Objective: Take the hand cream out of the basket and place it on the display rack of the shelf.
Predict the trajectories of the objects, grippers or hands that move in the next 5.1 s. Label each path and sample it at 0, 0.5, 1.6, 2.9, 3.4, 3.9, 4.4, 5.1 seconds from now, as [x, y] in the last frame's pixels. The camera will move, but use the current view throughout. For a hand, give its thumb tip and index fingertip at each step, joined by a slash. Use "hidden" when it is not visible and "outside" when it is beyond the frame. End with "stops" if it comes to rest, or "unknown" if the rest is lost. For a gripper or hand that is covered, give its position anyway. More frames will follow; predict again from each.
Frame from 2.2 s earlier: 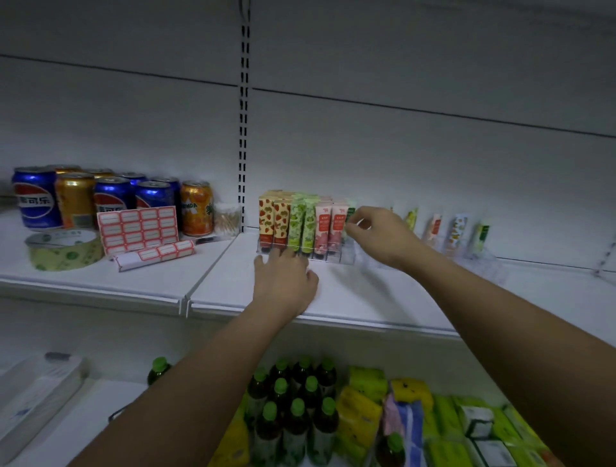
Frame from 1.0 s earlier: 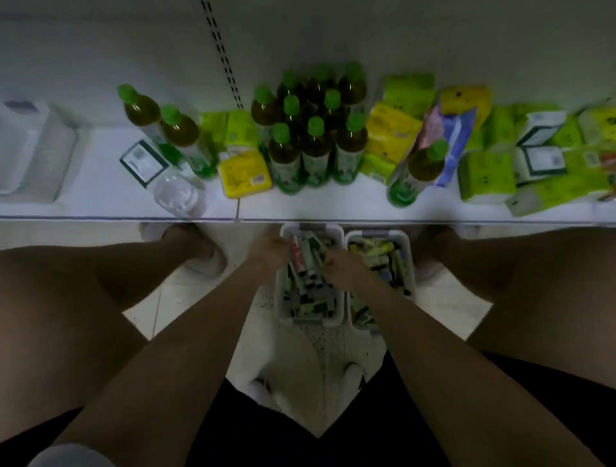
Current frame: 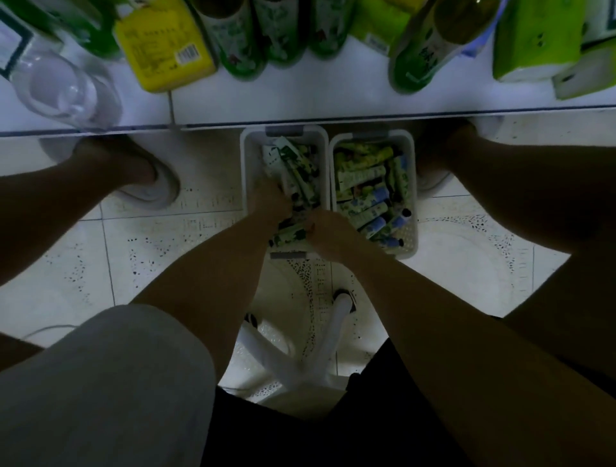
pink hand cream tube: [255, 186] [250, 188] [270, 56] hidden hidden hidden hidden hidden
left hand: [289, 204]/[281, 200] [264, 193]/[255, 196] [285, 47]/[287, 59] unknown
right hand: [314, 233]/[311, 238] [297, 240]/[299, 233] [366, 75]/[372, 84] unknown

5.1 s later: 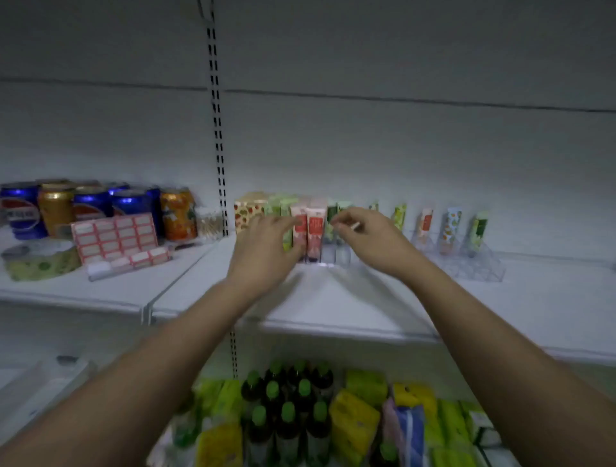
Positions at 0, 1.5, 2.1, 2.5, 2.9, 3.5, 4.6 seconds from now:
green floral hand cream tube: hidden hidden hidden outside outside outside [274, 249]
green floral hand cream tube: hidden hidden hidden hidden hidden outside [384, 252]
left hand: [305, 237]/[302, 214] outside outside outside outside [239, 448]/[238, 453] [296, 207]/[309, 209]
right hand: [336, 222]/[330, 222] outside outside outside outside outside [376, 223]/[380, 240]

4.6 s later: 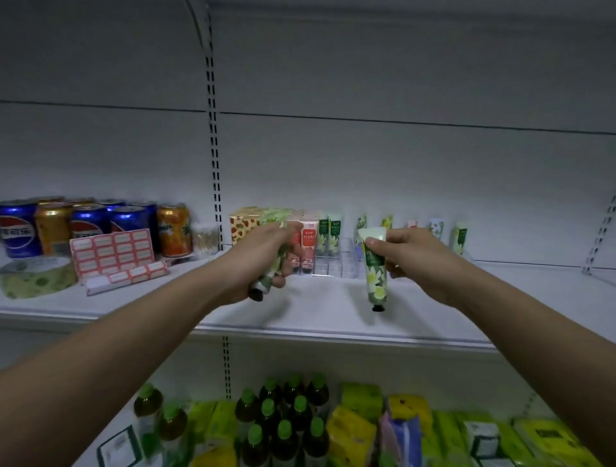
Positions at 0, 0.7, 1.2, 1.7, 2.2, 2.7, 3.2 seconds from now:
green floral hand cream tube: [271, 268] [330, 201] [326, 216] [320, 222] [319, 219] [321, 229] [324, 238]
green floral hand cream tube: [375, 268] [359, 221] [347, 214] [348, 217] [347, 232] stops
left hand: [292, 226]/[304, 229] [331, 182]/[330, 178] [324, 193]/[329, 191] [318, 198]/[325, 197] [316, 196]/[321, 193] [324, 200]/[329, 200] [321, 211]/[322, 212]
right hand: [367, 240]/[371, 257] [368, 193]/[359, 196] [354, 189]/[347, 192] [356, 190]/[348, 191] [354, 214]/[344, 215] [328, 285]/[325, 278] [331, 303]/[324, 283]

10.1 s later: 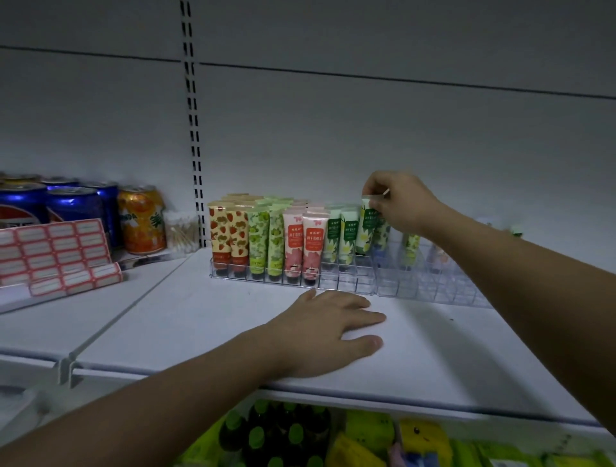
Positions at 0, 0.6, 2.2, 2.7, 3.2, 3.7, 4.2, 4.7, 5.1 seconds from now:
green floral hand cream tube: hidden hidden hidden hidden outside outside [263, 385] [316, 283] [338, 248]
green floral hand cream tube: hidden hidden outside outside outside outside outside [441, 312] [430, 252]
left hand: [379, 338]/[385, 312] [381, 338]/[385, 309] outside outside outside outside [274, 455]/[303, 429] [350, 307]/[341, 249] [350, 221]/[355, 210]
right hand: [373, 197]/[365, 198] [376, 208]/[372, 191] outside outside outside outside [392, 452]/outside [464, 291]/[465, 275] [456, 216]/[444, 216]

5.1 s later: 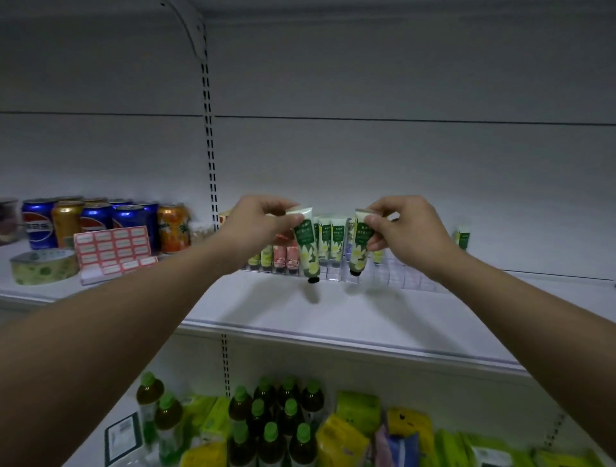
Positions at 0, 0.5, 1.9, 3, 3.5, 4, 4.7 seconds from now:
green floral hand cream tube: [306, 244] [310, 225] [311, 243] [311, 243] hidden hidden hidden
green floral hand cream tube: [361, 242] [342, 216] [325, 243] [315, 263] hidden hidden hidden
left hand: [297, 219]/[303, 213] [312, 199]/[315, 199] [284, 213]/[287, 207] outside outside outside outside
right hand: [371, 215]/[364, 215] [351, 194]/[347, 195] [335, 219]/[326, 220] outside outside outside outside

